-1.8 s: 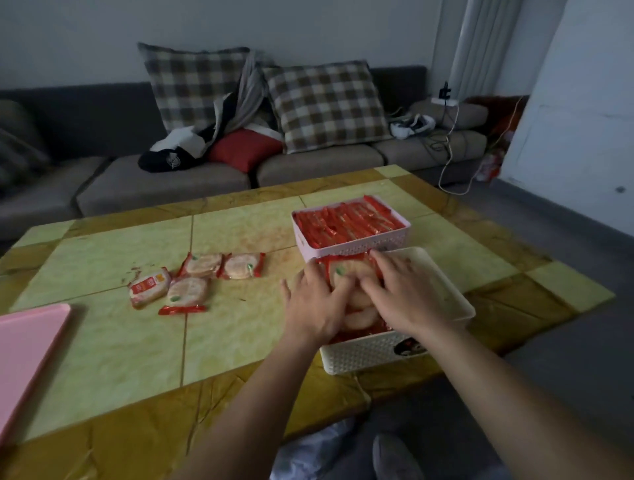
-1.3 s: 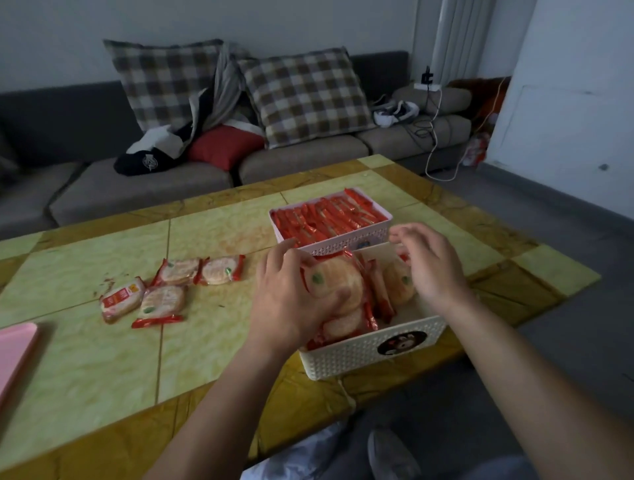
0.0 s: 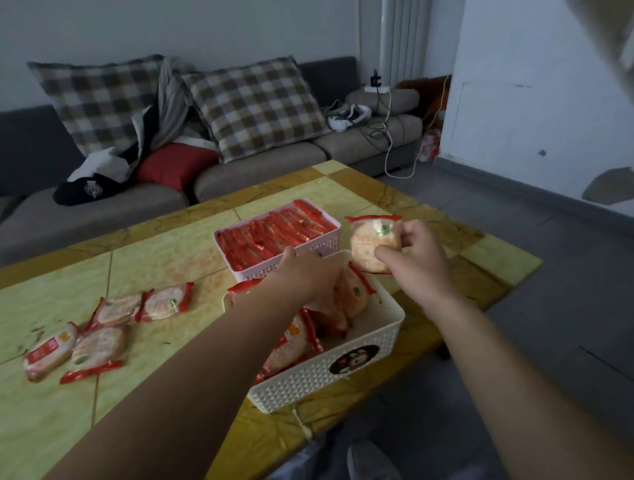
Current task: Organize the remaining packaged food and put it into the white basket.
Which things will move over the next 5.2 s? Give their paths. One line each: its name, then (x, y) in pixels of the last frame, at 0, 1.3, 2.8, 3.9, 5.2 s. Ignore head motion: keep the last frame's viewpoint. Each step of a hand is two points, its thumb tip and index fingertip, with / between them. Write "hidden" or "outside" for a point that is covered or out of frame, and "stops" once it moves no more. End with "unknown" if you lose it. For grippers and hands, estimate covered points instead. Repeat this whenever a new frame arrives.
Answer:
bunch of rice cracker packets: (292, 341) (292, 341) (273, 338) (261, 299) (261, 299)
rice cracker packet: (374, 243) (386, 236) (345, 286) hidden hidden
rice cracker packet: hidden hidden (286, 317) (367, 246) (354, 288)
left hand: (343, 324)/(349, 255) (350, 320)/(364, 282) (298, 310)/(284, 297) (356, 304)/(352, 281) (295, 272)/(280, 251)
right hand: (376, 250)/(388, 236) (390, 228)/(404, 214) (331, 248)/(344, 279) (367, 244)/(376, 247) (348, 250)/(358, 241)

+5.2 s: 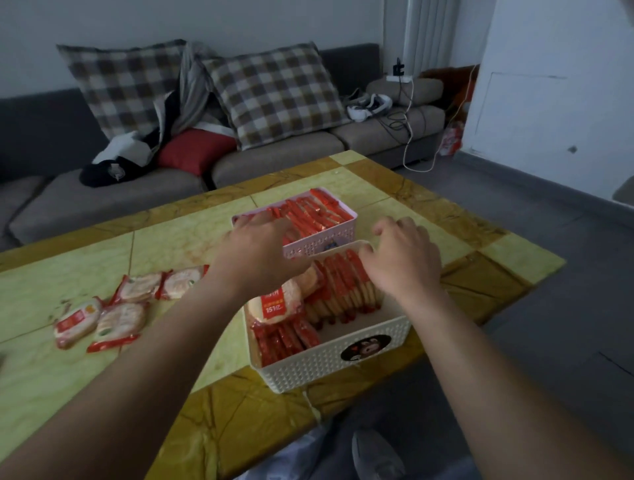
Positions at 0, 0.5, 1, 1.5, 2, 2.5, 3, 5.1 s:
bunch of rice cracker packets: (285, 295) (248, 311) (272, 307) hidden hidden hidden hidden hidden
rice cracker packet: (77, 321) (77, 321) (77, 321) (77, 321) (77, 321) (77, 321) (77, 321) (54, 328)
rice cracker packet: (274, 301) (271, 298) (338, 272) (316, 305) (316, 326) hidden hidden hidden
rice cracker packet: hidden hidden hidden (287, 273) (307, 279) (341, 293) (330, 303) hidden
left hand: (311, 258)/(297, 237) (273, 300)/(255, 268) (328, 287)/(321, 262) (295, 294)/(268, 248) (292, 302)/(305, 251) (288, 295)/(292, 287) (278, 306)/(268, 293) (130, 339)/(116, 306)
right hand: (364, 240)/(375, 231) (293, 265)/(291, 250) (326, 256)/(324, 272) (305, 311)/(324, 324) (335, 245)/(328, 213) (344, 307)/(350, 281) (316, 307)/(340, 322) (158, 289)/(186, 258)

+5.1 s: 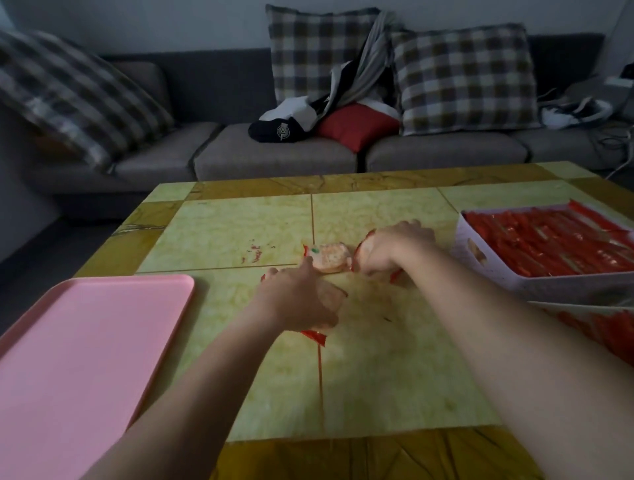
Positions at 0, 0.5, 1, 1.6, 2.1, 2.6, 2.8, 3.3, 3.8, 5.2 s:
rice cracker packet: (269, 279) (274, 314) (278, 351) hidden hidden hidden hidden hidden hidden hidden
rice cracker packet: (325, 305) (306, 307) (288, 308) outside outside outside outside outside outside outside
rice cracker packet: (329, 257) (316, 259) (306, 273) outside outside outside outside hidden hidden hidden
rice cracker packet: (374, 255) (333, 257) (330, 296) outside outside outside outside outside outside outside
right hand: (359, 270)/(384, 243) (315, 287)/(340, 253) (311, 316)/(322, 288) outside outside outside outside outside outside outside

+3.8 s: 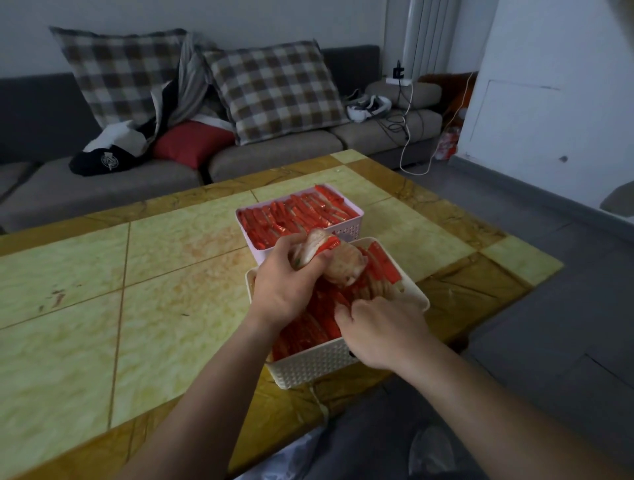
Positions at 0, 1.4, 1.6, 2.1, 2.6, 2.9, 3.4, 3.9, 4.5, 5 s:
rice cracker packet: (315, 249) (325, 268) (359, 267) (398, 277) (380, 295) (380, 306) hidden hidden hidden hidden
rice cracker packet: (344, 264) (344, 264) (344, 264) (344, 264) (345, 259) (345, 262) (395, 270) (415, 266) (432, 252) (396, 293)
left hand: (330, 250)/(307, 236) (329, 300)/(318, 229) (386, 307)/(353, 216) (383, 299)/(385, 289) (349, 285)/(329, 259) (343, 281)/(324, 252) (365, 285)/(373, 249) (408, 279)/(390, 233) (414, 293)/(411, 275) (320, 273)/(323, 271)
right hand: (347, 310)/(343, 313) (366, 245)/(370, 268) (363, 262)/(355, 247) (400, 261)/(381, 271) (369, 291)/(362, 294) (376, 299)/(367, 297) (386, 260)/(377, 219) (391, 236)/(380, 245) (405, 234)/(404, 243) (374, 278)/(387, 277)

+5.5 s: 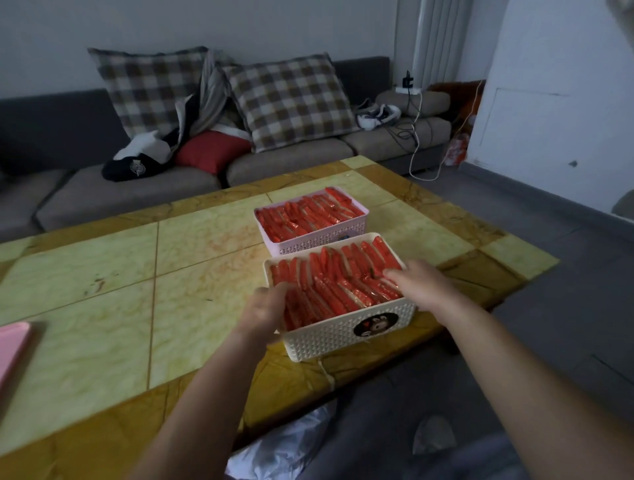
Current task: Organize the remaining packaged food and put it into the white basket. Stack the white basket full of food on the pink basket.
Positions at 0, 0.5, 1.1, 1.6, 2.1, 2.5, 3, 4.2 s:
white perforated basket: (342, 299) (154, 328) outside outside outside outside stops
pink perforated basket: (311, 222) (311, 222) (311, 222) (311, 222) (311, 222) (311, 222) (315, 232) (125, 317)
left hand: (290, 285)/(296, 299) (122, 302)/(123, 307) outside outside outside (148, 289)/(138, 276) (271, 232)/(251, 229) outside
right hand: (386, 270)/(385, 286) (236, 279)/(244, 295) outside outside (14, 323)/(19, 341) (193, 257)/(209, 263) (338, 198)/(351, 203) (132, 273)/(135, 294)

